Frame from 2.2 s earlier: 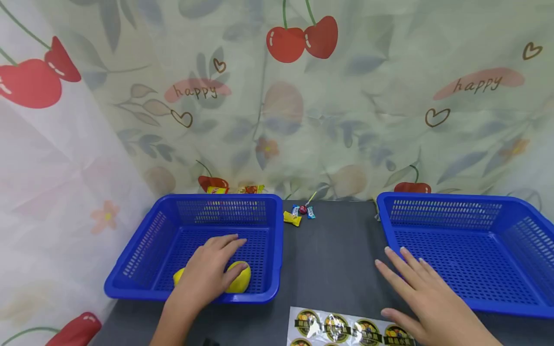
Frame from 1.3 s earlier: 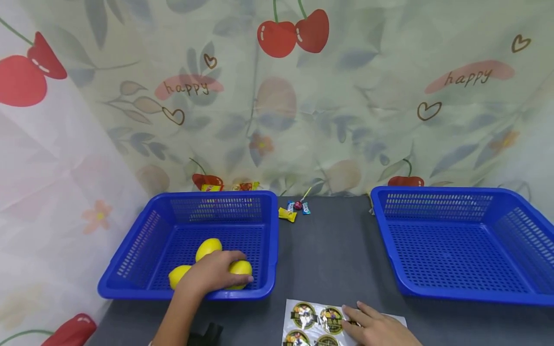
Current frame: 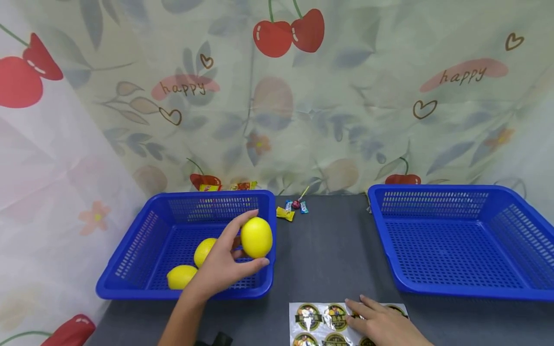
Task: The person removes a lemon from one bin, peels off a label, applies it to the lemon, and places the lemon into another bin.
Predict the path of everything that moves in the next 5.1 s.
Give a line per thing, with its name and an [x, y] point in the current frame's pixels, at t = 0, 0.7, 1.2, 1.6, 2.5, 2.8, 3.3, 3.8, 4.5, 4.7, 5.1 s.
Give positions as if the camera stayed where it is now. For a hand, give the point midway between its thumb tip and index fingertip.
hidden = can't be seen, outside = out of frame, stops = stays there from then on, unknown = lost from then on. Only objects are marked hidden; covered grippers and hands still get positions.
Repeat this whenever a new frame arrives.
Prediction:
yellow lemon: [256, 237] [334, 268] [321, 273] [316, 270] [313, 269] stops
left hand: [264, 233] [338, 261] [329, 265] [322, 265] [317, 262] [315, 261] [308, 307] [309, 310] [315, 311] stops

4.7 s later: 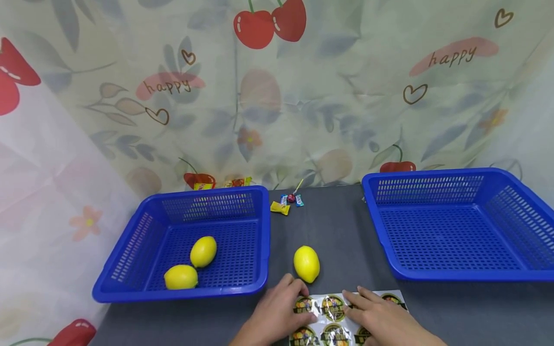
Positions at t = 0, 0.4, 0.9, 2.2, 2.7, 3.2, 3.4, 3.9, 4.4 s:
round black and gold label: [304, 309] [306, 308] [308, 312] [306, 257] [306, 257] [305, 257] [305, 257] [309, 258] [312, 259]
left hand: [312, 303] [311, 303] [305, 302] [301, 244] [302, 245] [301, 244] [301, 244] [307, 247] [307, 248]
right hand: [348, 324] [348, 325] [349, 326] [320, 246] [309, 244] stops

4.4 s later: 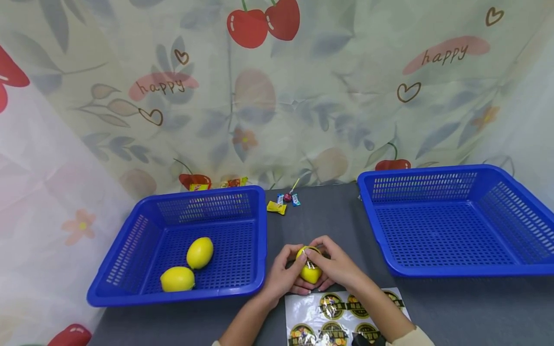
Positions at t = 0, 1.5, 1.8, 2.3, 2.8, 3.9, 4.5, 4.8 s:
yellow lemon: [310, 265] [305, 263] [307, 263] [314, 256] [336, 221] [381, 210] stops
round black and gold label: [309, 259] [302, 256] [304, 256] [317, 252] [341, 216] [379, 205] stops
left hand: [304, 247] [296, 247] [299, 250] [306, 257] [307, 262] stops
right hand: [307, 245] [310, 245] [309, 244] [306, 252] [329, 220] [370, 208] [369, 196] [359, 209]

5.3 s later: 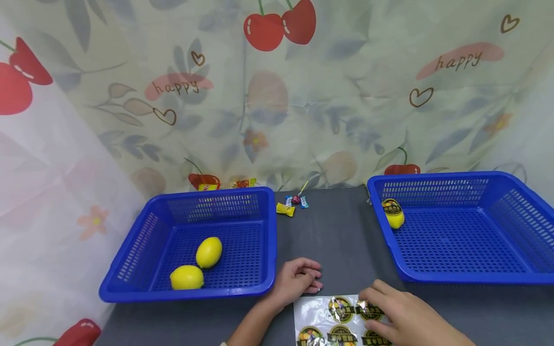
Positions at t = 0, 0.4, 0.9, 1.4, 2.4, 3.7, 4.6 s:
yellow lemon: [209, 252] [209, 252] [209, 252] [210, 253] [219, 265] [283, 253] [327, 264]
left hand: [318, 267] [320, 272] [305, 268] [217, 240] [225, 263] [287, 238] [331, 258]

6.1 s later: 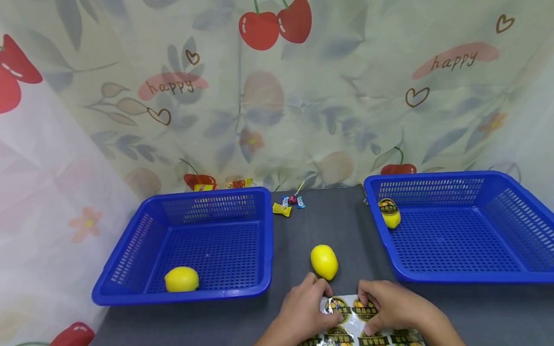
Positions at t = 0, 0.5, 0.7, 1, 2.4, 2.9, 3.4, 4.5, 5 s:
round black and gold label: [338, 309] [339, 309] [341, 308] [339, 301] [322, 253] [323, 254] stops
left hand: [333, 302] [337, 301] [339, 297] [337, 283] [321, 240] [323, 242] [322, 243] [318, 248] [318, 251]
right hand: [361, 313] [361, 313] [361, 313] [361, 313] [331, 243] [325, 242] stops

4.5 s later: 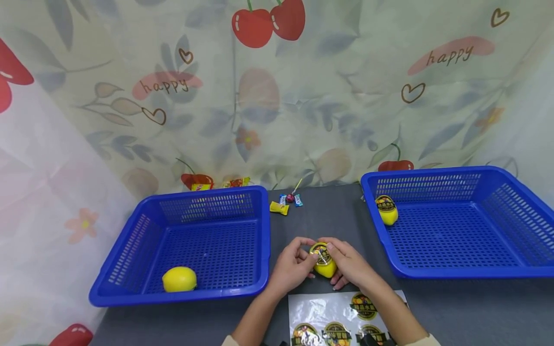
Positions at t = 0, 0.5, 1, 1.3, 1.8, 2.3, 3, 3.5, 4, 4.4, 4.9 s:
yellow lemon: [324, 259] [325, 259] [325, 259] [325, 259] [325, 256] [325, 255] [329, 258] [360, 213] [406, 189] [408, 208] [408, 209]
round black and gold label: [321, 254] [324, 253] [324, 253] [324, 252] [324, 250] [326, 248] [332, 255] [365, 210] [410, 184] [408, 201] [407, 204]
right hand: [322, 240] [324, 239] [326, 239] [326, 238] [327, 239] [329, 248] [320, 253] [348, 213] [392, 189] [398, 208] [395, 203]

